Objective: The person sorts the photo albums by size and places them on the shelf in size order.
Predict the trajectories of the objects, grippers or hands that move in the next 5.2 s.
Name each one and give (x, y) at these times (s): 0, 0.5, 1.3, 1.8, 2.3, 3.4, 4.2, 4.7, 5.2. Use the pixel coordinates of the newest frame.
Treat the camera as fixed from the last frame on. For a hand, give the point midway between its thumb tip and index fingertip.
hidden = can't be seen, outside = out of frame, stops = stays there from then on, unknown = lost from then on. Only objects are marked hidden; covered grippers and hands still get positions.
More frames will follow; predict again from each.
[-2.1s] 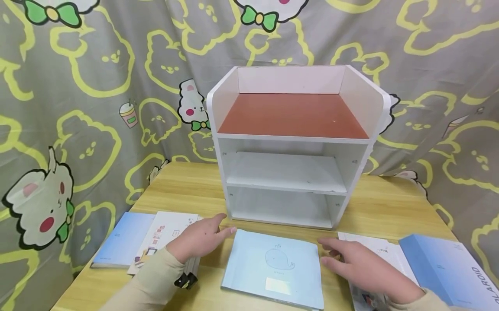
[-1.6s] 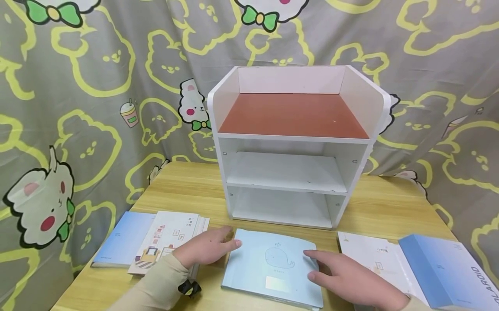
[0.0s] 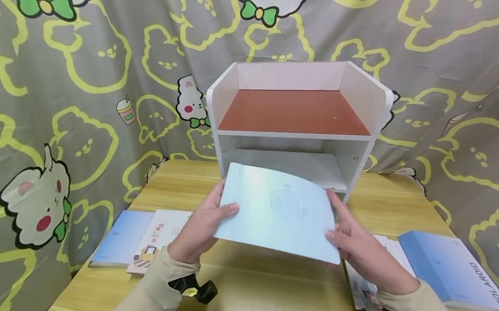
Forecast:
light blue whale photo album: (279, 212) (296, 183) (299, 134) (299, 128) (300, 128) (300, 122) (297, 113) stops
left hand: (237, 189) (243, 173) (234, 143) (240, 142) (251, 162) (264, 171) (266, 162) stops
right hand: (330, 211) (350, 191) (362, 145) (359, 142) (365, 144) (341, 161) (318, 164) (319, 166) (315, 176)

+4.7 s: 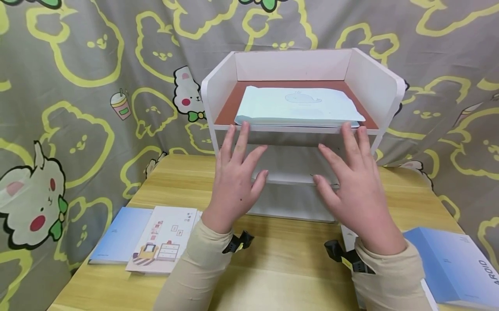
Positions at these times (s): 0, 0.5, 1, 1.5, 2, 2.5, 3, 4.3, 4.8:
white album with yellow sofa picture: (165, 240) (165, 240) (165, 240) (165, 240) (174, 240) (173, 240) (187, 242) (267, 249) (267, 247)
left hand: (266, 158) (266, 160) (255, 173) (223, 203) (181, 225) (178, 228) (190, 230) (263, 236) (247, 217)
right hand: (322, 163) (318, 174) (294, 237) (291, 246) (292, 246) (292, 247) (292, 248) (295, 250) (295, 237)

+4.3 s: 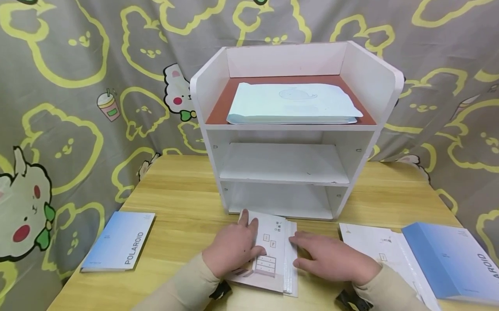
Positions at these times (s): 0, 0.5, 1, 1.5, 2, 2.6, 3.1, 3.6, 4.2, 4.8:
white album with yellow sofa picture: (264, 251) (264, 250) (267, 250) (273, 246) (272, 238) (259, 207) (251, 170) (251, 165) (251, 158) (252, 155)
left hand: (260, 237) (243, 218) (255, 235) (264, 239) (259, 227) (240, 204) (225, 184) (220, 183) (229, 198) (229, 197)
right hand: (292, 251) (293, 238) (292, 239) (298, 225) (308, 210) (286, 216) (290, 184) (291, 193) (276, 206) (273, 206)

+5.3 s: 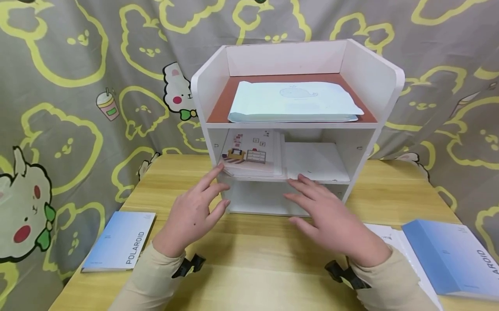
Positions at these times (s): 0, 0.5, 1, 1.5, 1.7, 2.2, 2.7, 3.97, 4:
white album with tent picture: (388, 259) (388, 259) (388, 259) (388, 259) (388, 259) (368, 258) (341, 263) (286, 246) (286, 246)
left hand: (228, 195) (232, 200) (237, 205) (237, 207) (237, 208) (238, 213) (247, 224) (252, 232) (253, 232)
right hand: (288, 207) (308, 203) (316, 221) (320, 234) (329, 235) (355, 258) (321, 255) (291, 239) (293, 239)

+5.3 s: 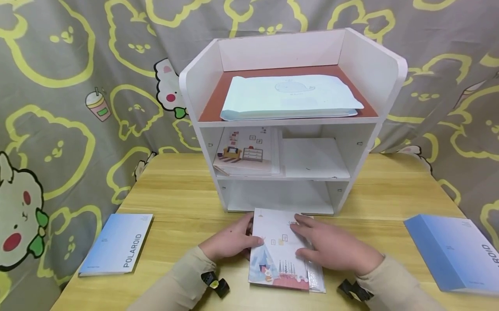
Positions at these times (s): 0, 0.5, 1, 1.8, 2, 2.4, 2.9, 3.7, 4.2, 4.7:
white album with tent picture: (284, 250) (284, 249) (293, 249) (294, 234) (298, 218) (316, 179) (311, 169) (311, 167) (311, 177) (305, 195)
left hand: (266, 231) (264, 234) (277, 244) (270, 228) (273, 222) (290, 204) (286, 189) (287, 226) (298, 211) (302, 219)
right hand: (294, 240) (299, 239) (303, 235) (311, 243) (319, 223) (342, 193) (350, 191) (338, 210) (331, 194) (328, 193)

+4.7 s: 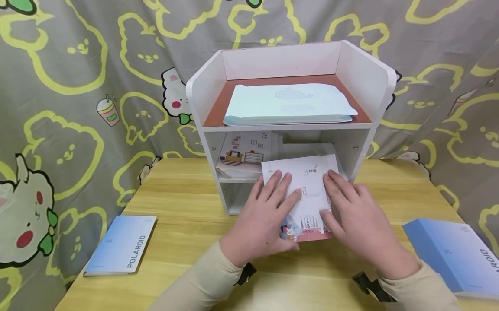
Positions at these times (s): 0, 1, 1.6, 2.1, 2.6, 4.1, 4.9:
white album with tent picture: (304, 197) (307, 157) stops
blue Polaroid photo album: (121, 245) (121, 245) (121, 245) (121, 245) (124, 246) (203, 248) (249, 249)
left hand: (301, 220) (302, 170) (251, 212) (152, 235) (128, 242) (209, 246) (253, 245)
right hand: (326, 195) (324, 194) (326, 204) (294, 251) (297, 252) unknown

